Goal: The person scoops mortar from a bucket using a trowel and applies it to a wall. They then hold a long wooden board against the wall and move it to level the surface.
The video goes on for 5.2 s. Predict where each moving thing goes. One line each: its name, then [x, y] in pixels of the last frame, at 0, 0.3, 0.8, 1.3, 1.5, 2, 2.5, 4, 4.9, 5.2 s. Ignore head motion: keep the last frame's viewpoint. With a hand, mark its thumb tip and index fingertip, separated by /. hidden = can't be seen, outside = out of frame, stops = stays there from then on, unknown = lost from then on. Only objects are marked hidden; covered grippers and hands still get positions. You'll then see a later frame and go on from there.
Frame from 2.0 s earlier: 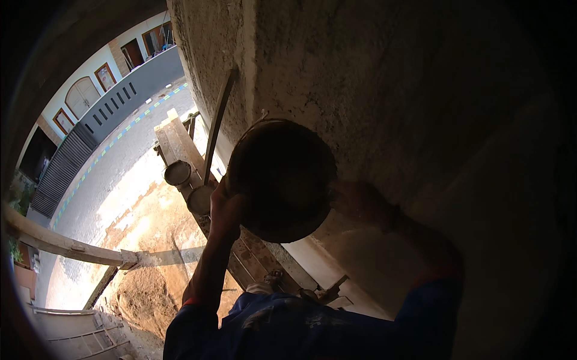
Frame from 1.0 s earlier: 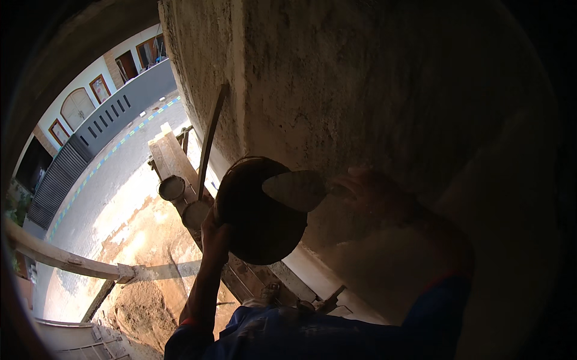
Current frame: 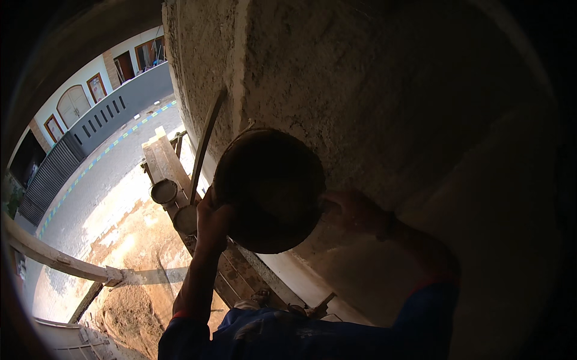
dark mortar bucket: [269, 190] [261, 190] [253, 205] [318, 220] [338, 227] [346, 226] [301, 230] [385, 243] [358, 258] [362, 262]
trowel with wooden handle: [298, 201] [294, 173] [403, 59] hidden hidden hidden [377, 233] hidden [537, 176] [403, 273]
left hand: [236, 206]/[232, 181] [222, 207]/[216, 178] [224, 225]/[220, 198] [286, 227]/[288, 198] [309, 232]/[312, 199] [313, 235]/[310, 202] [263, 248]/[254, 215] [354, 252]/[353, 220] [315, 275]/[311, 248] [334, 274]/[331, 247]
right hand: [326, 217]/[322, 199] [359, 185]/[355, 155] [432, 94]/[439, 78] [362, 221]/[360, 215] [361, 244]/[359, 235] [367, 252]/[365, 235] [440, 240]/[430, 216] [383, 265]/[384, 254] [509, 191]/[517, 169] [432, 275]/[427, 258]

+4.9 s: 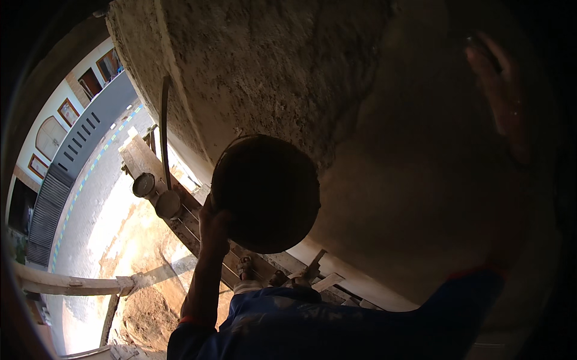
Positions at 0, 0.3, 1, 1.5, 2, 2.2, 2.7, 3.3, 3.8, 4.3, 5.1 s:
dark mortar bucket: [265, 193] [269, 197] [263, 193] [281, 187] [261, 170] [248, 168] [230, 187] [251, 182] [242, 163] [241, 172] [245, 163]
trowel with wooden handle: [469, 41] [321, 202] hidden hidden [286, 182] [286, 165] [405, 11] [288, 208] hidden hidden hidden
left hand: [217, 219]/[211, 193] [236, 214]/[231, 188] [227, 212]/[226, 180] [241, 200]/[241, 167] [225, 195]/[217, 166] [208, 195]/[199, 164] [201, 206]/[196, 181] [222, 212]/[212, 184] [213, 198]/[199, 176] [210, 200]/[205, 174] [211, 184]/[202, 155]
right hand: [429, 67]/[436, 42] [362, 199]/[350, 179] [311, 211]/[303, 193] [302, 214]/[302, 210] [318, 194]/[316, 177] [341, 186]/[338, 157] [437, 45]/[441, 33] [305, 225]/[302, 220] [254, 206]/[243, 189] [285, 190]/[275, 176] [294, 160]/[287, 143]

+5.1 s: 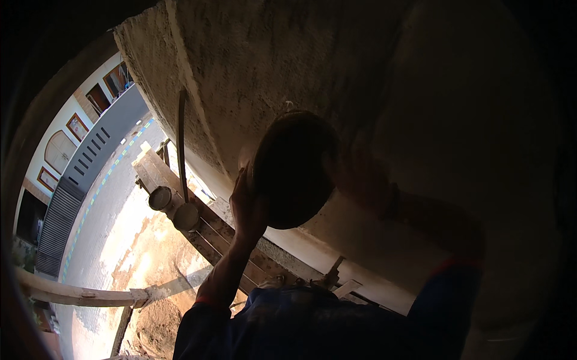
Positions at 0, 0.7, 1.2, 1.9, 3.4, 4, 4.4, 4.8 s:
dark mortar bucket: [292, 169] [282, 160] [233, 152] [246, 184] [249, 176] [249, 179] [251, 185] [259, 183]
trowel with wooden handle: hidden hidden [267, 153] [367, 35] hidden hidden hidden hidden
left hand: [261, 189]/[251, 162] [254, 178]/[242, 154] [201, 187]/[190, 165] [222, 213]/[212, 190] [228, 204]/[215, 182] [222, 205]/[217, 179] [222, 206]/[217, 181] [238, 206]/[225, 182]
right hand: [337, 167]/[330, 152] [305, 196]/[300, 178] [353, 154]/[340, 120] [400, 58]/[400, 39] [301, 195]/[286, 181] [293, 182]/[278, 168] [282, 198]/[269, 182] [303, 188]/[295, 171]

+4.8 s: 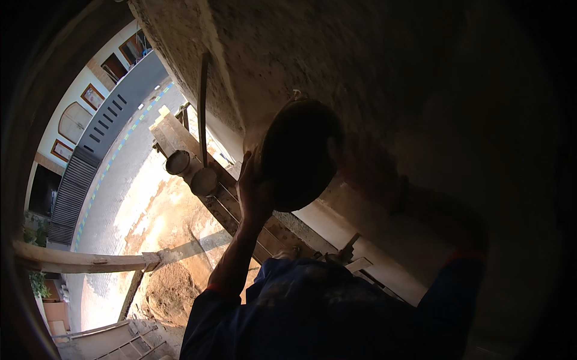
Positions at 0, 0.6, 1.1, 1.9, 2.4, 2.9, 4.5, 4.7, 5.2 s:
dark mortar bucket: [297, 154] [302, 149] [257, 148] [221, 199] [246, 164] [264, 146] [275, 134] [280, 135] [288, 135]
trowel with wooden handle: hidden hidden [276, 148] [319, 6] [277, 166] hidden hidden [319, 159] hidden
left hand: [271, 177]/[257, 150] [288, 176]/[278, 150] [240, 177]/[227, 161] [212, 225]/[201, 214] [235, 194]/[223, 184] [240, 180]/[230, 163] [261, 165]/[242, 147] [273, 166]/[254, 147] [271, 169]/[253, 149]
right hand: [345, 164]/[339, 144] [325, 183]/[318, 168] [309, 173]/[302, 150] [329, 36]/[338, 24] [297, 184]/[296, 180] [277, 181]/[268, 165] [351, 157]/[341, 137] [329, 178]/[320, 159] [338, 152]/[330, 141]

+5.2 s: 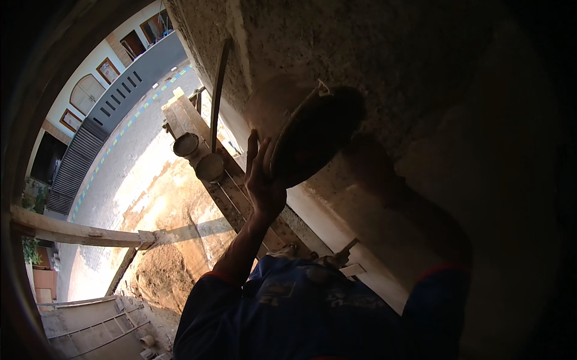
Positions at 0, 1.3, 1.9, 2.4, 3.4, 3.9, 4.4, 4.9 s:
dark mortar bucket: [305, 129] [229, 198] [245, 200] [235, 221] [250, 199] [250, 208] [246, 199] [246, 199]
trowel with wooden handle: hidden [338, 105] [346, 205] [347, 242] [247, 180] [210, 164] hidden hidden
long wooden board: [216, 94] [216, 94] [216, 94] [216, 94] [216, 94] [216, 94] [216, 94] [213, 65]
left hand: [283, 161]/[267, 138] [210, 226]/[201, 214] [235, 220]/[234, 218] [229, 240]/[226, 239] [249, 209]/[247, 211] [248, 217]/[243, 223] [220, 111]/[209, 105] [229, 72]/[221, 66]
right hand: [352, 154]/[346, 142] [335, 115]/[336, 101] [363, 211]/[365, 201] [357, 253]/[359, 247] [252, 184]/[253, 185] [235, 173]/[240, 176] [339, 247]/[343, 248] [330, 251]/[332, 254]

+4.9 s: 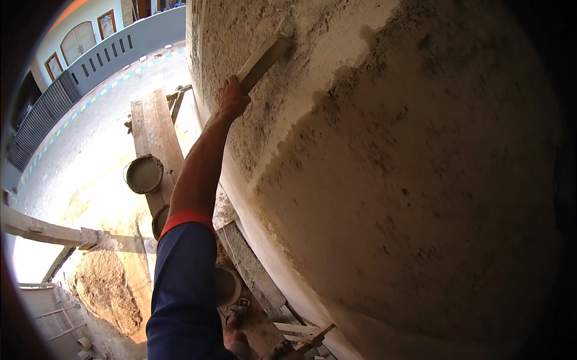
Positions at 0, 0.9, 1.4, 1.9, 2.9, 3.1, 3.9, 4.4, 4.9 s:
long wooden board: [236, 88] [144, 239] [200, 288] [274, 326] [287, 254] [291, 252] [294, 240] [340, 280] [354, 305]
right hand: outside [298, 337]/[289, 336] outside/[320, 359] outside [339, 315]/[339, 309] [343, 313]/[342, 308] [367, 315]/[365, 311] [421, 352]/[419, 348] outside

